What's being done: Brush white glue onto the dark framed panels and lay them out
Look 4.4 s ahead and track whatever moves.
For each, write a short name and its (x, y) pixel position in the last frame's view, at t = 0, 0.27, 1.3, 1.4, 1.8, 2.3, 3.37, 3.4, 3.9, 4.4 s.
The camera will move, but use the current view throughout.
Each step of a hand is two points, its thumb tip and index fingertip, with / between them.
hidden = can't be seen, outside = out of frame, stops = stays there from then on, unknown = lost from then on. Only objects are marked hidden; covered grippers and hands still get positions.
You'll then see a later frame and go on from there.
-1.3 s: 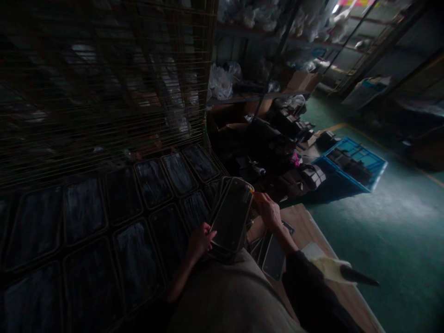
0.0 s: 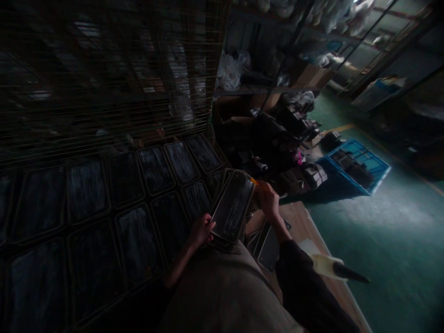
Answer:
yellow-handled glue brush: (257, 183) (246, 191) (243, 197) (240, 193) (226, 231) (245, 211) (245, 230) (249, 225) (253, 184) (245, 204)
right hand: (260, 186)/(256, 182) (251, 194)/(246, 190) (248, 202)/(243, 197) (244, 199)/(240, 195) (233, 238)/(228, 234) (253, 214)/(249, 211) (262, 224)/(255, 226) (263, 222)/(255, 224) (259, 191)/(255, 186) (253, 212)/(248, 208)

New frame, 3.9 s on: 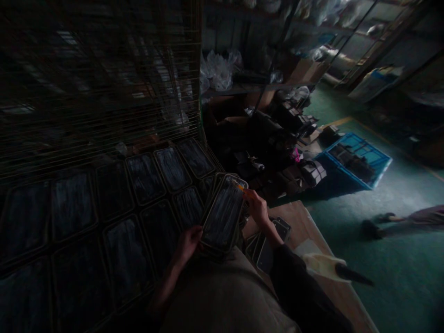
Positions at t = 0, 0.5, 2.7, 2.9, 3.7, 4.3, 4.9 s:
yellow-handled glue brush: (243, 190) (235, 211) hidden (247, 225) (240, 210) stops
dark framed panel: (224, 215) (224, 213) (234, 208) (222, 204) (107, 182) (111, 186) (105, 189)
left hand: (204, 230)/(204, 229) (203, 231)/(204, 231) (215, 218)/(218, 203) (194, 208)/(201, 194) (81, 204)/(82, 185) (106, 207)/(101, 201) (98, 212)/(95, 208)
right hand: (249, 197)/(245, 192) (243, 220)/(238, 215) unknown

